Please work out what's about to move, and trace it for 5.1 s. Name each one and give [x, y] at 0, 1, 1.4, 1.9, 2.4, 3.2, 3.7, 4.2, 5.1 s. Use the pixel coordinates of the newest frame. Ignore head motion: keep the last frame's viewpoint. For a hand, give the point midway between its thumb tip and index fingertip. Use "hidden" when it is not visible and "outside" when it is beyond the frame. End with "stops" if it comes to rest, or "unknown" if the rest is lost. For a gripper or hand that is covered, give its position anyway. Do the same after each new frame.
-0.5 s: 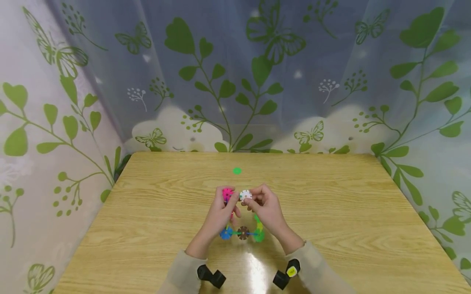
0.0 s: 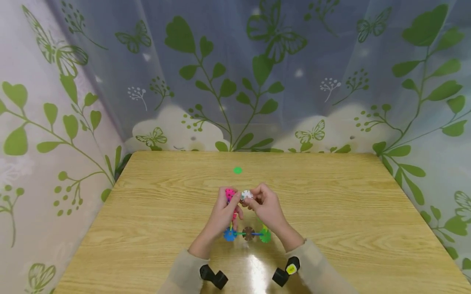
multicolored snowflake-block frame: [246, 216] [240, 216] [237, 216] [236, 216] [230, 214] [228, 213] [229, 213] [232, 213] [237, 213]
green snowflake disc: [238, 170] [238, 170] [238, 170] [238, 170] [238, 170] [240, 171] [246, 174] [248, 176] [248, 192]
left hand: [239, 190] [234, 189] [232, 189] [229, 190] [224, 189] [221, 188] [222, 188] [226, 186] [228, 186]
right hand: [247, 195] [252, 184] [254, 179] [246, 176] [243, 170] [239, 171] [244, 172] [247, 174] [248, 189]

